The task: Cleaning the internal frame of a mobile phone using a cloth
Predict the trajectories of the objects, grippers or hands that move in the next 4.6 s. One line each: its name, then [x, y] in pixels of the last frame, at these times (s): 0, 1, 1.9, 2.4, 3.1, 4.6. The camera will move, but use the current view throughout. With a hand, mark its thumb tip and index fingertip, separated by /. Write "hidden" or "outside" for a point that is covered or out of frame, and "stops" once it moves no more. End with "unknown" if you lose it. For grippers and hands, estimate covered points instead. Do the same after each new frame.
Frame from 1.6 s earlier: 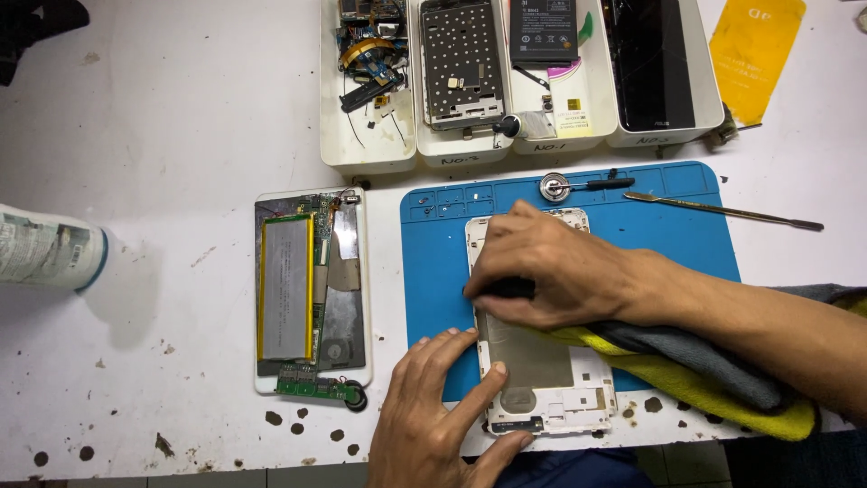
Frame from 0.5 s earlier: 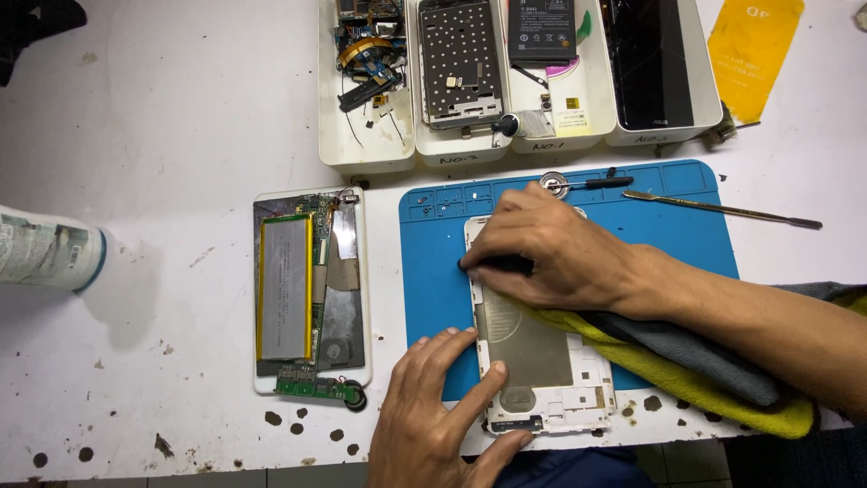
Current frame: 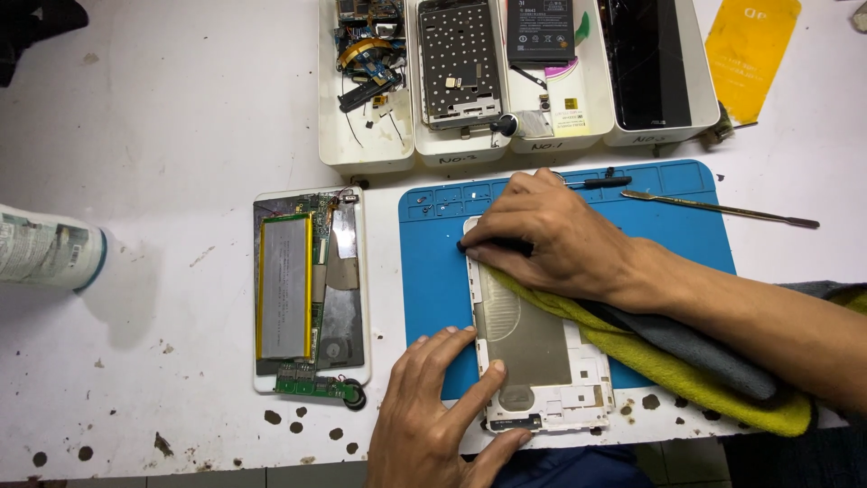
right hand: [468, 259]/[463, 249] [469, 251]/[464, 233] [468, 290]/[461, 278] [472, 308]/[463, 298] [476, 271]/[462, 260] [475, 233]/[471, 214]

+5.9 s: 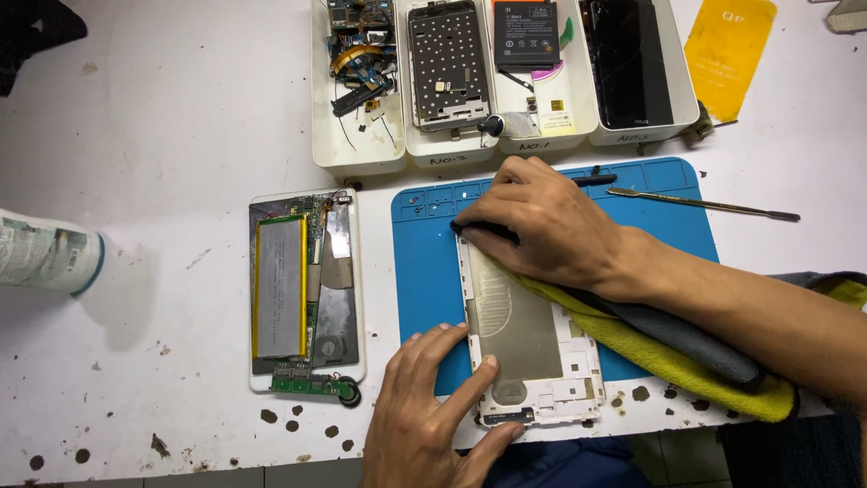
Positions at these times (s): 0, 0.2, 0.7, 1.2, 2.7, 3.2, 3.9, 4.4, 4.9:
grey and yellow cleaning cloth: [671, 342] [674, 347] [673, 345] [671, 337] hidden [824, 277] stops
left hand: [524, 423]/[495, 361] [524, 422]/[494, 361] [523, 422]/[494, 362] [524, 422]/[494, 361] [466, 326]/[466, 281] [475, 329]/[460, 303] [419, 279]/[463, 251] [420, 296]/[447, 281] [412, 280]/[452, 249]
right hand: [462, 236]/[457, 220] [460, 268]/[450, 258] [459, 246]/[453, 233] [486, 233]/[486, 224] unknown

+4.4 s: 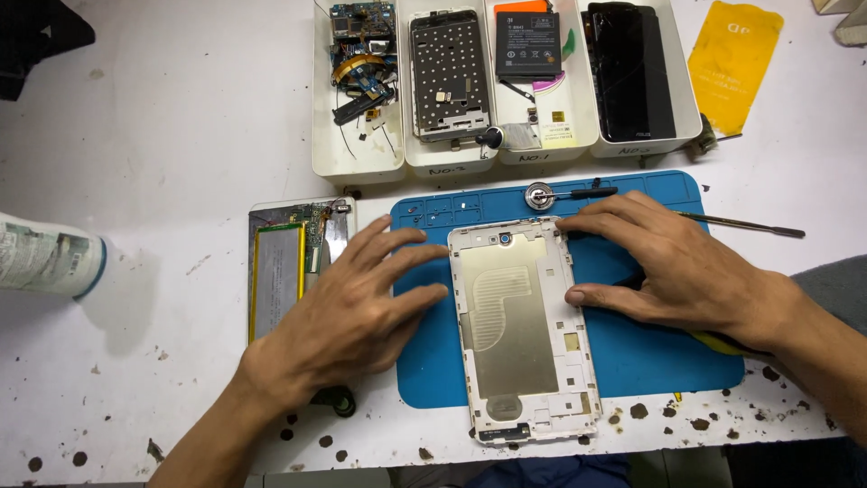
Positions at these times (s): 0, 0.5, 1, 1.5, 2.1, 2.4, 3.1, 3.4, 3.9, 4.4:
grey and yellow cleaning cloth: [813, 291] [813, 291] [813, 291] [813, 291] [813, 291] [813, 291] [813, 291] [813, 291] [813, 291] outside
left hand: [416, 307]/[444, 293] [410, 290]/[450, 260] [414, 305]/[456, 284] [408, 283]/[430, 270] [411, 280]/[432, 264] [405, 270]/[429, 256] [404, 258]/[407, 245] [401, 258]/[406, 252] [396, 256]/[401, 237] [425, 263]/[433, 247]
right hand: [575, 305]/[556, 221] [579, 355]/[550, 215] [578, 352]/[549, 218] [628, 288]/[605, 196] [716, 229]/[714, 204] [709, 203]/[712, 180] [565, 210]/[549, 184] [567, 201]/[559, 199] [650, 227]/[627, 201] [633, 304]/[624, 270]

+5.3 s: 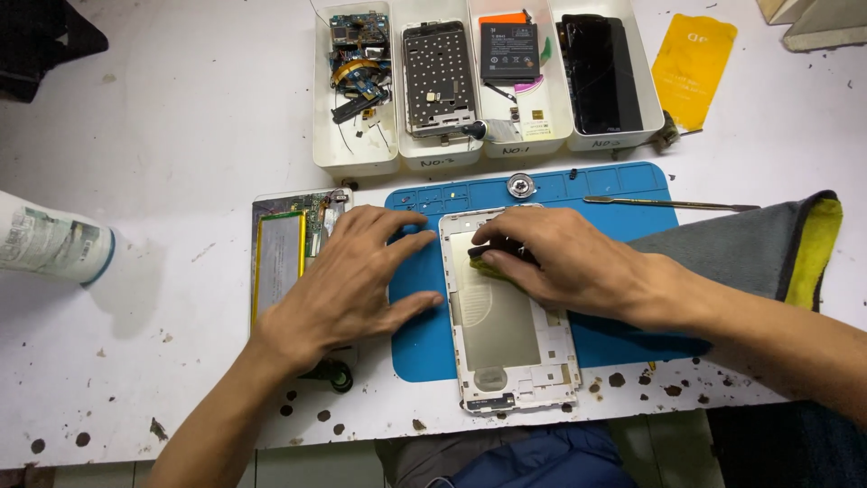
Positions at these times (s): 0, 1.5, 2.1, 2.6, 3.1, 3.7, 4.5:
grey and yellow cleaning cloth: [725, 262] [643, 238] [660, 235] [643, 234] [640, 230] [650, 224] [640, 239]
left hand: [437, 301]/[435, 237] [452, 324]/[440, 237] [450, 321]/[433, 249] [451, 322]/[437, 243] [449, 316]/[439, 240] [451, 264]/[445, 259] [446, 269]/[452, 265]
right hand: [486, 259]/[477, 243] [449, 271]/[446, 257] [453, 272]/[444, 259] [453, 270]/[443, 256] [458, 257]/[448, 234] [470, 250]/[451, 234] [496, 252]/[454, 232]

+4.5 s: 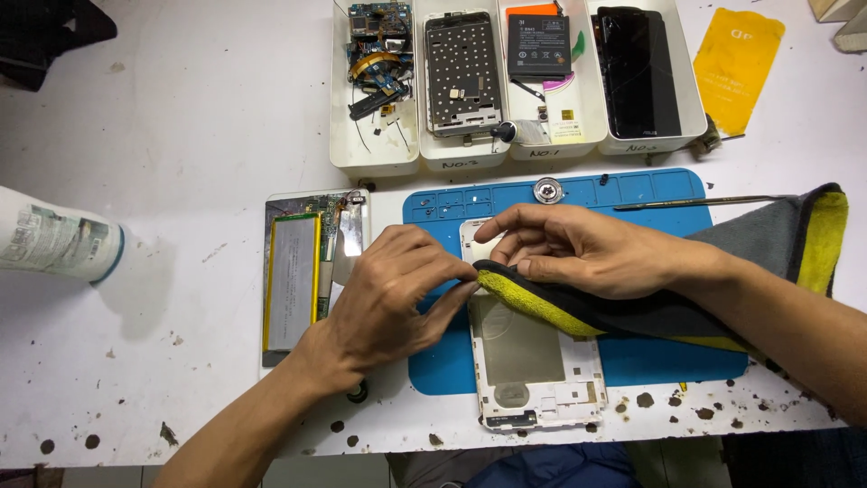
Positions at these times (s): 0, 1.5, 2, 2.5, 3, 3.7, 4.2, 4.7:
grey and yellow cleaning cloth: [711, 278] [712, 267] [716, 268] [716, 266] [715, 265] [715, 264] [714, 259] [726, 258]
left hand: [468, 282]/[476, 278] [457, 278]/[468, 276] [478, 333]/[462, 240] stops
right hand: [522, 264]/[478, 242] [494, 281]/[490, 268] [484, 281]/[475, 272] [488, 284]/[481, 284] [483, 281]/[476, 280] stops

